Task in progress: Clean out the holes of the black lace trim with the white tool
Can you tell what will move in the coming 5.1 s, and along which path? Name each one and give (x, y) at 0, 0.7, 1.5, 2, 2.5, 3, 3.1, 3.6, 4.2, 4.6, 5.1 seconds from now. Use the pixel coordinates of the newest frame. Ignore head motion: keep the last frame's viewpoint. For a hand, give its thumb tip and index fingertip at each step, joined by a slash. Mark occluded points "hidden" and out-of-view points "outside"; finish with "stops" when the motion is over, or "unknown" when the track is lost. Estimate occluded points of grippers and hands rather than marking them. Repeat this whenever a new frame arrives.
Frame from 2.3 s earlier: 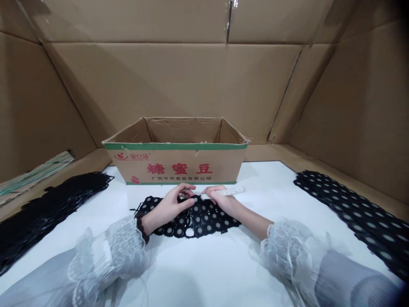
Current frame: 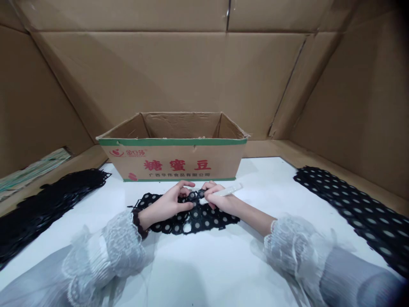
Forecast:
white pen-shaped tool: (222, 194) (219, 202) (218, 197) (218, 197) (220, 198) (220, 201) (220, 202) (214, 207) (219, 204) (220, 193) (218, 186)
black lace trim with holes: (190, 215) (186, 214) (189, 213) (192, 210) (191, 210) (190, 211) (190, 211) (186, 209) (192, 204) (189, 207) (189, 209)
left hand: (194, 204)/(196, 187) (198, 201)/(188, 191) (194, 203)/(195, 198) (187, 204)/(189, 203) (191, 210)/(195, 187) (190, 213)/(201, 188) (191, 212)/(200, 189) (188, 206)/(191, 192) (191, 208)/(192, 204) (190, 209)/(190, 207) (186, 209)/(186, 211)
right hand: (207, 198)/(215, 208) (198, 196)/(206, 208) (199, 195)/(204, 210) (204, 198)/(210, 210) (205, 203)/(209, 214) (204, 205)/(209, 216) (204, 206)/(209, 216) (196, 202)/(199, 207) (202, 196)/(204, 204) (202, 191)/(206, 193) (202, 190)/(208, 192)

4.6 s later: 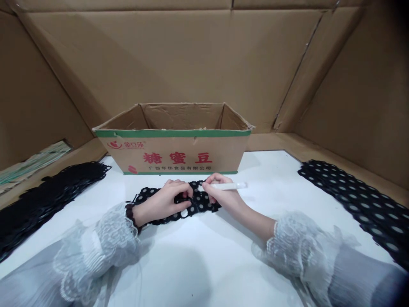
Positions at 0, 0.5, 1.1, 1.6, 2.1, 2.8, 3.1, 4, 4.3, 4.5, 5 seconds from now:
white pen-shaped tool: (222, 187) (220, 179) (211, 186) (212, 184) (210, 186) (219, 178) (216, 181) (221, 179) stops
black lace trim with holes: (190, 200) (190, 202) (190, 199) (190, 194) (190, 193) (192, 197) (186, 202) stops
left hand: (191, 202)/(191, 200) (187, 202)/(187, 204) (190, 211)/(188, 202) (189, 204)/(187, 207) (188, 199)/(185, 202) (195, 201)/(184, 204) (182, 187)/(185, 184) (179, 180)/(175, 184) (174, 179)/(166, 178) (179, 179)/(178, 174) (191, 184)/(195, 172)
right hand: (203, 184)/(208, 186) (204, 183)/(209, 185) (200, 198)/(205, 195) (201, 195)/(204, 192) (201, 199)/(203, 195) (205, 181)/(209, 180) (202, 186)/(208, 187) (207, 179)/(209, 191) stops

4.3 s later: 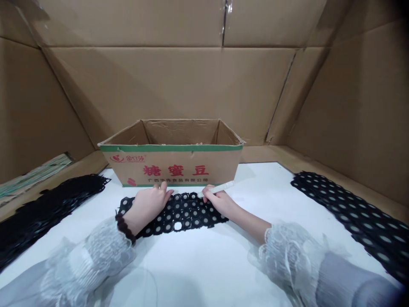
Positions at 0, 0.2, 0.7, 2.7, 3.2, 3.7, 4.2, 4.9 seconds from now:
white pen-shaped tool: (217, 189) (216, 189) (216, 190) (238, 207) (238, 207) (238, 207) (238, 207) (235, 196)
left hand: (171, 191)/(164, 190) (177, 192)/(176, 187) (188, 196)/(192, 184) (192, 197)/(192, 188) (191, 198)/(192, 188) (190, 198)/(192, 189) (189, 198)/(192, 188) (187, 196)/(191, 186)

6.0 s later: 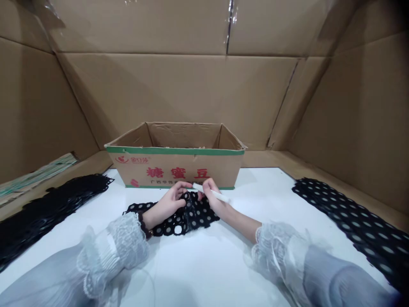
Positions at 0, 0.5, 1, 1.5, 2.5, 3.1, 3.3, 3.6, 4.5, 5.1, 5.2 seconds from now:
white pen-shaped tool: (212, 193) (214, 196) (217, 199) (217, 201) (219, 202) (217, 206) (218, 206) (221, 201) (214, 198) stops
black lace trim with holes: (181, 217) (182, 217) (183, 220) (183, 219) (185, 220) (184, 218) (186, 216) (185, 211) (179, 208) (175, 207) (175, 207)
left hand: (186, 203)/(192, 187) (185, 204)/(190, 187) (191, 204)/(195, 189) (193, 205)/(193, 192) (193, 215)/(199, 195) (188, 211)/(193, 199) (191, 212)/(195, 199) (191, 228)/(195, 197) (191, 213)/(186, 215) (191, 209)/(188, 212) (191, 209)/(188, 212)
right hand: (205, 181)/(203, 188) (202, 190)/(207, 205) (206, 202)/(213, 212) (206, 198)/(213, 210) (209, 204)/(217, 212) (202, 204)/(208, 214) (203, 202)/(209, 212) (207, 198)/(210, 199) (207, 200)/(212, 197) (205, 203)/(209, 202) (205, 202)/(209, 202)

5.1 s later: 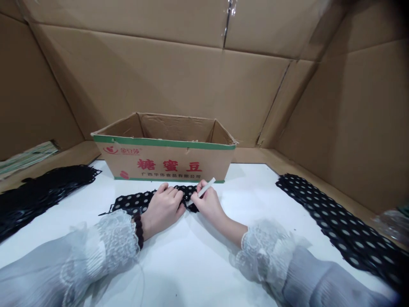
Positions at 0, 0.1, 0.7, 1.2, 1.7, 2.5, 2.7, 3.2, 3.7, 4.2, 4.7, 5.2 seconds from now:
white pen-shaped tool: (202, 191) (203, 191) (211, 190) (211, 192) (211, 191) (211, 190) (208, 191) (208, 193) (208, 193) (209, 191) (210, 200) (213, 195)
left hand: (182, 201)/(179, 203) (182, 200)/(180, 203) (185, 204)/(186, 204) (190, 207)/(188, 205) (191, 203)/(187, 206) (190, 203)/(186, 208) (189, 203)/(185, 207) (188, 203)/(185, 207) (188, 204)/(184, 208) (191, 211)/(184, 208) (171, 186)/(164, 188) (172, 185)/(166, 184)
right hand: (196, 194)/(200, 193) (196, 194)/(200, 194) (206, 193)/(209, 192) (205, 194)/(208, 192) (205, 193)/(209, 192) (205, 193)/(208, 194) (202, 195)/(205, 193) (202, 195)/(205, 194) (202, 197)/(206, 194) (203, 191)/(207, 190) (197, 198)/(201, 205) (199, 190)/(199, 199)

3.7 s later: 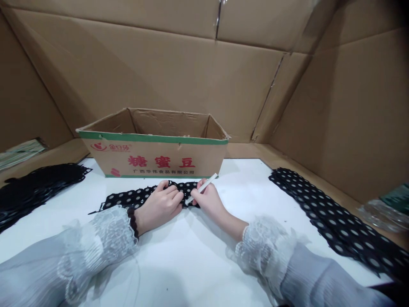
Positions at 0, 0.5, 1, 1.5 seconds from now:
black lace trim with holes: (155, 195) (157, 197) (163, 198) (158, 197)
left hand: (181, 200)/(177, 204) (184, 207)/(177, 205) (164, 183)/(158, 185) (165, 182)/(159, 181)
right hand: (195, 193)/(198, 189) (196, 187)/(200, 186) (190, 194)/(194, 201) (192, 186)/(192, 195)

